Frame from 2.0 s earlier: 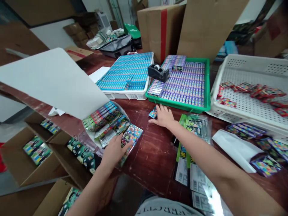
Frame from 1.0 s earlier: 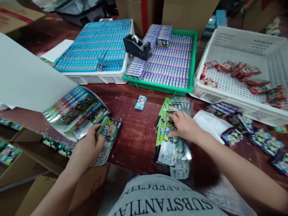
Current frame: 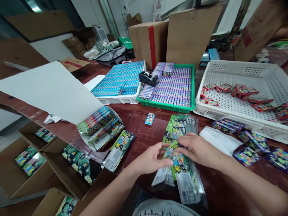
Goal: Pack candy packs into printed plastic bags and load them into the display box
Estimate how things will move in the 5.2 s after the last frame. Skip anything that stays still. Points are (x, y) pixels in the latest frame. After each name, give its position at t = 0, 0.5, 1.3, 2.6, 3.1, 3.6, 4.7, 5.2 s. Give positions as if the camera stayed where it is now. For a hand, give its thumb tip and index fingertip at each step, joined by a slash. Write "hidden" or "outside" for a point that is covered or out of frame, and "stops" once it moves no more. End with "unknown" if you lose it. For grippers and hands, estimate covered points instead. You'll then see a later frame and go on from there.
green printed candy bag: (172, 161) (163, 147) (173, 158) (172, 163) (170, 164) (153, 174) (177, 156) (194, 170)
blue candy pack: (150, 119) (150, 119) (150, 119) (150, 119) (150, 119) (150, 119) (209, 165) (225, 187)
purple candy pack: (246, 157) (246, 157) (246, 157) (246, 157) (249, 154) (186, 127) (220, 170) (240, 196)
left hand: (174, 164)/(174, 148) (160, 135)/(157, 130) (172, 145)/(164, 128) (166, 140)/(166, 142) (175, 146)/(175, 146) (140, 150)/(143, 150) (163, 139)/(162, 141) (217, 173)/(214, 163)
right hand: (177, 151)/(180, 153) (166, 137)/(165, 134) (177, 138)/(181, 128) (185, 144)/(179, 138) (240, 157)/(245, 154) (183, 134)/(184, 118) (204, 179)/(208, 152) (226, 205)/(224, 176)

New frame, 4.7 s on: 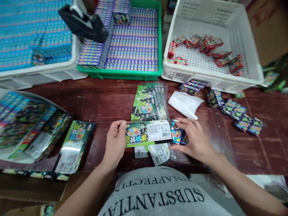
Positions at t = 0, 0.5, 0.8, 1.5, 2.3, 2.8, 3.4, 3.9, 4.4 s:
green printed candy bag: (148, 133) (167, 139) (167, 138) (170, 137) (168, 132) (176, 130) (174, 128) (178, 131) (174, 137)
blue candy pack: (176, 133) (190, 143) (190, 142) hidden hidden hidden hidden hidden hidden
purple candy pack: (184, 136) (198, 146) (200, 146) (196, 141) hidden hidden hidden hidden hidden
green candy pack: (240, 94) (240, 94) (240, 94) (240, 94) (240, 94) (247, 90) (230, 134) (224, 138) (217, 146)
red candy pack: hidden hidden hidden hidden hidden hidden (220, 41) (212, 135) (206, 143)
left hand: (126, 122)/(127, 124) (182, 137)/(180, 128) (183, 143)/(182, 129) (180, 153)/(185, 128) (170, 138)/(183, 122) (186, 135)/(192, 116) (236, 34)/(212, 37) (202, 151)/(205, 130) (178, 149)/(187, 128)
right hand: (172, 148)/(174, 123) (188, 157)/(187, 136) (193, 154)/(189, 137) (198, 153)/(197, 131) (241, 110)/(242, 103) (238, 96)/(243, 81) (231, 145)/(242, 130) (214, 150)/(222, 122) (207, 156)/(206, 133)

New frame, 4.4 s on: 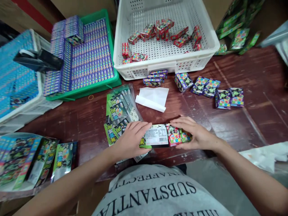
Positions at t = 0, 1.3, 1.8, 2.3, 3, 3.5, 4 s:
green printed candy bag: (148, 136) (154, 138) (145, 142) (142, 142) (141, 140) (143, 138) (146, 134)
curled white backing sheet: (153, 99) (153, 99) (153, 99) (153, 99) (153, 99) (149, 100) (136, 101)
left hand: (150, 147)/(153, 125) (154, 128)/(150, 112) (138, 124)/(138, 123) (141, 121)/(141, 123) (140, 126)/(140, 125) (143, 121)/(142, 120) (134, 101)/(135, 98)
right hand: (178, 147)/(170, 125) (168, 125)/(163, 116) (156, 128)/(150, 123) (149, 120)/(150, 123) (149, 126)/(146, 125) (158, 92)/(158, 91) (153, 108)/(155, 85)

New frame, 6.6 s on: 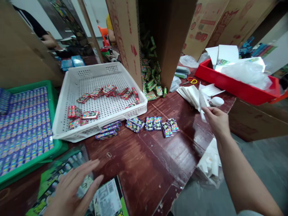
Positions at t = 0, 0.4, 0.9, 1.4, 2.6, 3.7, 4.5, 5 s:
green printed candy bag: (109, 200) (109, 200) (109, 200) (109, 200) (109, 200) (109, 200) outside outside
white label sheet: (204, 105) (143, 156) (114, 168) (114, 161) (145, 158) (137, 173) stops
left hand: (98, 180)/(99, 164) (142, 147)/(142, 139) (102, 149)/(106, 144) (106, 143)/(104, 142) (138, 158)/(138, 148) (100, 185)/(106, 177) outside/(94, 208) outside
right hand: (202, 108)/(202, 111) (152, 139)/(152, 132) (118, 146)/(123, 144) (117, 140)/(121, 139) (146, 138)/(146, 136) (141, 158)/(139, 134) outside/(64, 211) (122, 200)/(122, 188)

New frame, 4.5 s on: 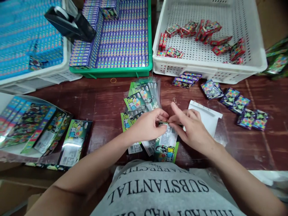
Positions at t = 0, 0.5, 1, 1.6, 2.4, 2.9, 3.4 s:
green printed candy bag: (166, 143) (151, 121) (137, 135) (65, 151) (68, 152) stops
left hand: (167, 128)/(170, 119) (133, 120)/(127, 102) (108, 151)/(100, 141) (49, 172)/(22, 174) (130, 132)/(124, 124) (130, 128)/(136, 124) (131, 135)/(134, 126)
right hand: (172, 125)/(170, 104) (205, 130)/(204, 122) (158, 121)/(160, 115) (138, 127)/(128, 115) (138, 130)/(132, 111) (136, 125)/(134, 113) (136, 128)/(138, 127)

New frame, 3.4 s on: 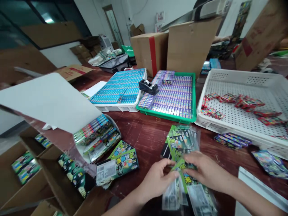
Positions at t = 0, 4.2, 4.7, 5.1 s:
green printed candy bag: (176, 182) (182, 157) (190, 158) (190, 158)
bunch of blue candy packs: (128, 98) (110, 93) (163, 138) (162, 130)
blue candy pack: hidden hidden (174, 124) (180, 123)
left hand: (180, 178)/(180, 168) (124, 94)/(119, 85) (154, 147)/(169, 140) (149, 132)/(165, 136)
right hand: (183, 171)/(184, 171) (183, 145)/(182, 145) (189, 141)/(193, 140) (192, 141)/(195, 140)

